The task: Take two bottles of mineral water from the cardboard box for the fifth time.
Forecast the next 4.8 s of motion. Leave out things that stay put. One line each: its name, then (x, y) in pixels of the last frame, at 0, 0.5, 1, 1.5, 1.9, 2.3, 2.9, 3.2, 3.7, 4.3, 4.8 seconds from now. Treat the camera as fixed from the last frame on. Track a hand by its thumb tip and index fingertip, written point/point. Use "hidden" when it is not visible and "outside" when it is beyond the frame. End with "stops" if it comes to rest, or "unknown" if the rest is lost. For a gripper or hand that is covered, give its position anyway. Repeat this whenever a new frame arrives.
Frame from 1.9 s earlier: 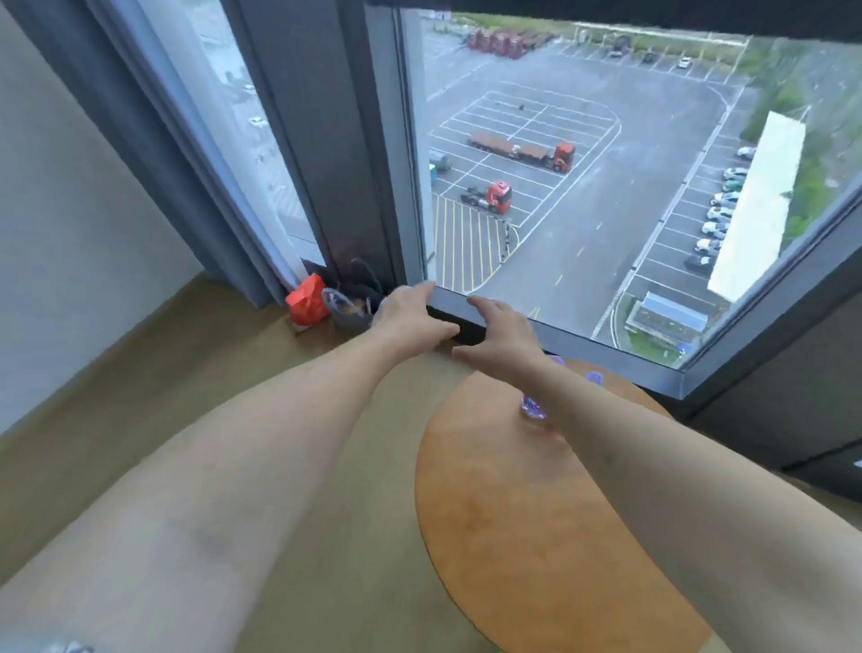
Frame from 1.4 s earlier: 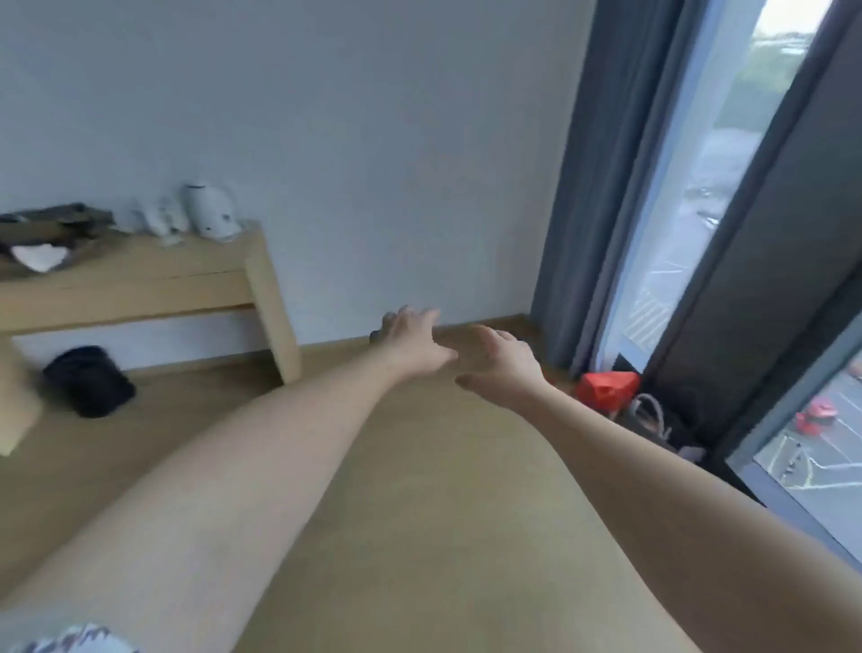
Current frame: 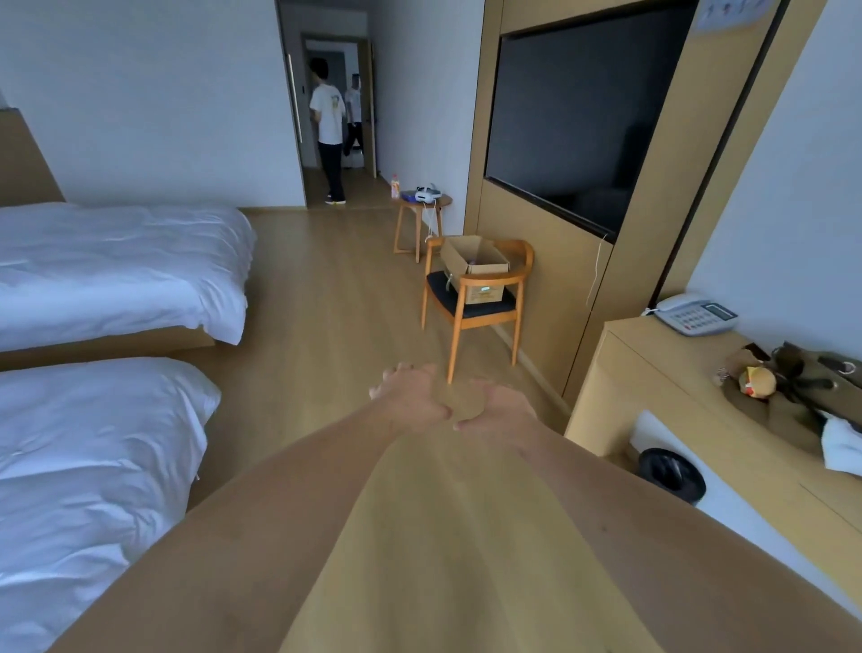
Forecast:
clear water bottle with blue cap: hidden hidden hidden hidden hidden hidden (459, 253) (456, 262) (457, 263) (471, 242) (497, 202)
clear water bottle with blue cap: hidden hidden hidden hidden hidden hidden (477, 261) (477, 272) (476, 276) (474, 254) (499, 215)
left hand: (451, 415)/(437, 375) (416, 303)/(411, 281) (414, 246)/(409, 234) (424, 223)/(425, 218) (441, 220)/(444, 215) (458, 227)/(462, 226) (462, 251)/(471, 255) (454, 259)/(462, 268) (452, 260)/(462, 266) (467, 241)/(477, 249) (504, 202)/(502, 209)
right hand: (453, 426)/(466, 379) (428, 304)/(438, 285) (428, 248)/(434, 241) (433, 232)/(440, 229) (448, 228)/(459, 226) (463, 232)/(474, 235) (467, 259)/(478, 264) (471, 270)/(483, 274) (471, 273)/(483, 277) (478, 246)/(475, 259) (507, 205)/(505, 214)

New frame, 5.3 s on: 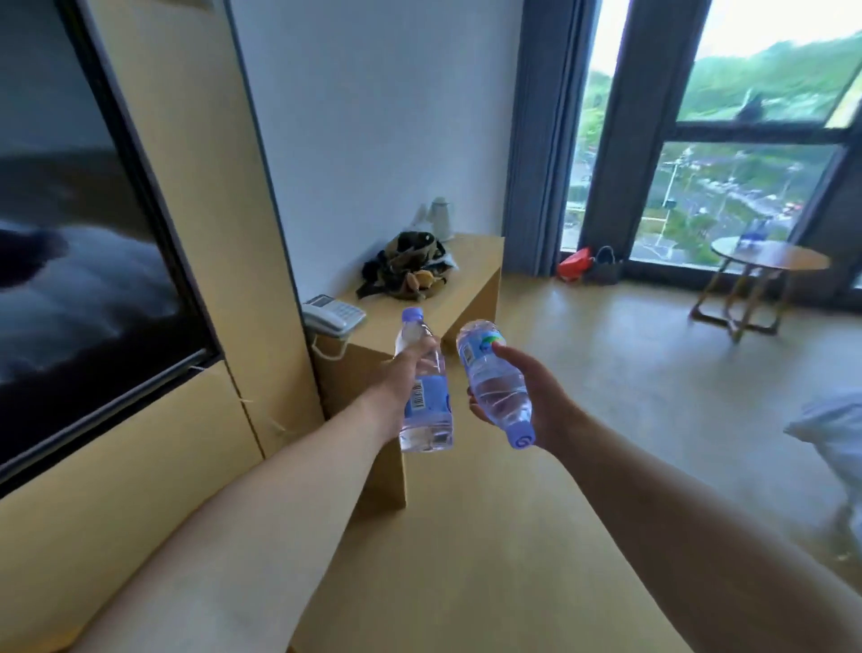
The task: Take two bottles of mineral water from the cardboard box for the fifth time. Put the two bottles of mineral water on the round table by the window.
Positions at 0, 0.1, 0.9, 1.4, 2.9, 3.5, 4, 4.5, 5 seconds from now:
clear water bottle with blue cap: (423, 384) (484, 368) (689, 266) (741, 241) (813, 209) (810, 201) (795, 206) (784, 217) (773, 225)
clear water bottle with blue cap: (496, 381) (558, 370) (744, 269) (797, 244) (853, 209) (839, 202) (819, 209) (811, 223) (795, 232)
left hand: (444, 340)/(440, 368) (507, 328)/(499, 353) (720, 236)/(703, 260) (769, 216)/(750, 236) (835, 193)/(817, 208) (828, 188)/(815, 198) (803, 203)/(799, 204) (788, 219)/(782, 218) (776, 227)/(771, 226)
right hand: (488, 351)/(471, 373) (552, 338)/(532, 359) (748, 246)/(733, 268) (804, 224)/(789, 242) (854, 199)/(845, 209) (836, 195)/(831, 202) (812, 206)/(811, 212) (804, 218)/(809, 226) (800, 229)/(796, 231)

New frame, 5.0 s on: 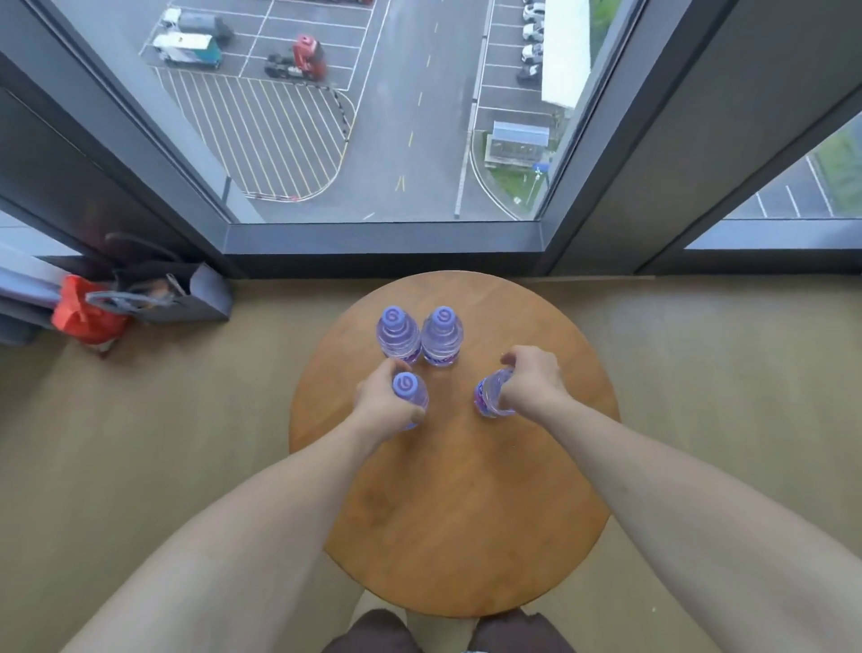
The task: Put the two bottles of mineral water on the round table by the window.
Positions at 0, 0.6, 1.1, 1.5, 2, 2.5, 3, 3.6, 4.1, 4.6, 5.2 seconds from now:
clear water bottle with blue cap: (409, 397) (412, 402) (402, 406) (402, 406) (437, 403) (491, 392) (525, 352) (525, 345) (526, 340) (541, 373) (541, 373)
clear water bottle with blue cap: (498, 393) (487, 361) (477, 343) (478, 338) (487, 340) stops
left hand: (418, 415)/(411, 378) (411, 425)/(418, 383) (401, 433)/(411, 385) (402, 434)/(410, 385) (442, 435)/(439, 384) (423, 400)/(417, 367) (414, 361)/(380, 319) (416, 359)/(379, 316) (414, 359)/(376, 315) (389, 358)/(349, 308) outside
right hand: (510, 386)/(507, 360) (484, 370)/(499, 336) (485, 348)/(476, 320) (483, 347)/(475, 304) (445, 421)/(437, 378) (496, 381)/(519, 386) (526, 325)/(554, 338) (527, 317)/(550, 333) (521, 318)/(550, 326) (484, 320)/(507, 294) outside

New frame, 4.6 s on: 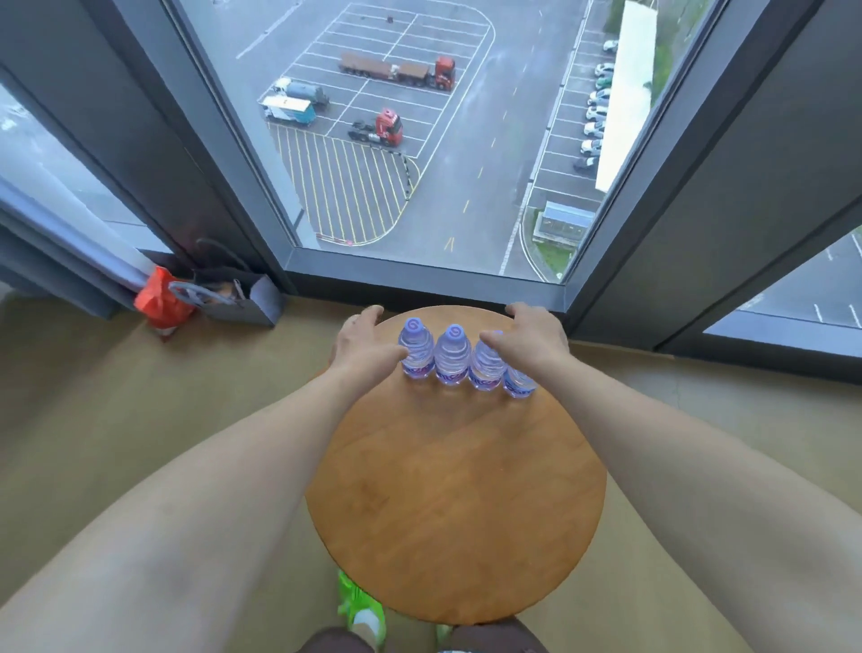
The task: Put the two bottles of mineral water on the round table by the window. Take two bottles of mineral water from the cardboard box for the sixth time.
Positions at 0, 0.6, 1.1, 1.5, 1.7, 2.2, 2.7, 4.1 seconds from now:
left hand: (402, 348)/(378, 306) outside unknown
right hand: (484, 330)/(507, 316) outside/(19, 464) outside unknown

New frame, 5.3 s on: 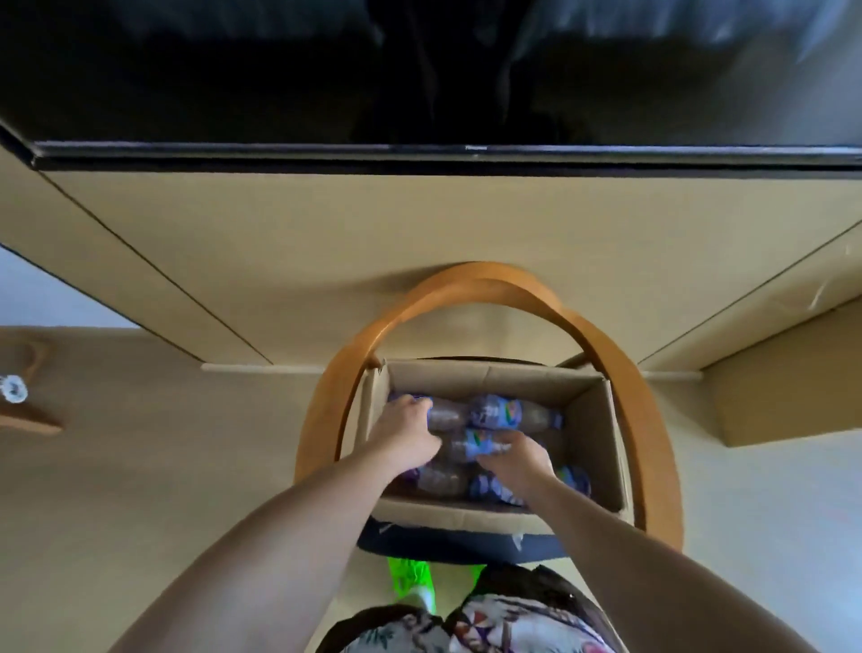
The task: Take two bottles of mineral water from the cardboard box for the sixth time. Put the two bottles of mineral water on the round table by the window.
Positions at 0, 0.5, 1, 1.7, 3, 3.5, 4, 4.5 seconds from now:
clear Ganten water bottle with blue cap: (431, 479) (431, 479) (426, 476) (428, 476) outside hidden hidden hidden
clear Ganten water bottle with blue cap: (525, 486) (525, 486) (530, 480) (531, 476) outside hidden hidden hidden
left hand: (436, 438)/(429, 411) (435, 430)/(428, 395) (416, 477)/(423, 451) (424, 470)/(437, 456) outside unknown
right hand: (474, 455)/(490, 442) (505, 422)/(509, 431) (513, 498)/(502, 459) (503, 485)/(503, 460) unknown

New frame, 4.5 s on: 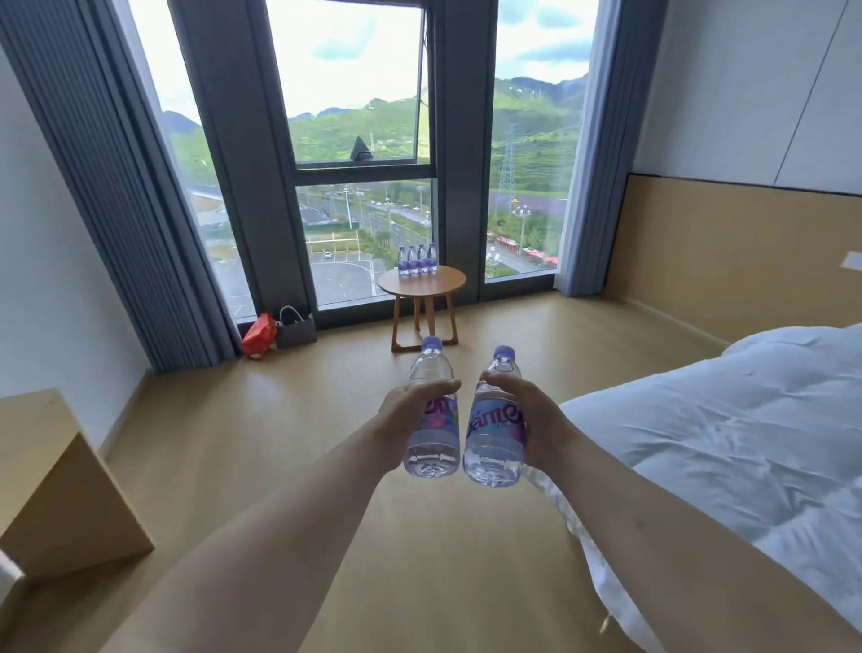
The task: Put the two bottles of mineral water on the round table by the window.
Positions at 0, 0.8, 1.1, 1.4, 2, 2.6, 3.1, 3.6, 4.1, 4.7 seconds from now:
clear Ganten water bottle with blue cap: (431, 411) (425, 279) (417, 254) (414, 246) (408, 230) (397, 231) (403, 241) (404, 245) stops
clear Ganten water bottle with blue cap: (497, 419) (453, 273) (438, 248) (434, 244) (424, 224) (412, 233) (415, 239) (412, 246) stops
left hand: (463, 387)/(447, 395) (432, 265)/(430, 280) (425, 242)/(421, 258) (422, 238)/(418, 248) (411, 226)/(406, 233) (404, 231)/(401, 234) (408, 246)/(403, 248) (408, 254)/(402, 252) stops
right hand: (480, 381)/(483, 393) (445, 266)/(448, 273) (432, 245)/(435, 251) (429, 238)/(432, 247) (417, 222)/(418, 230) (408, 238)/(416, 239) (415, 250)/(417, 247) (414, 257)/(412, 254) stops

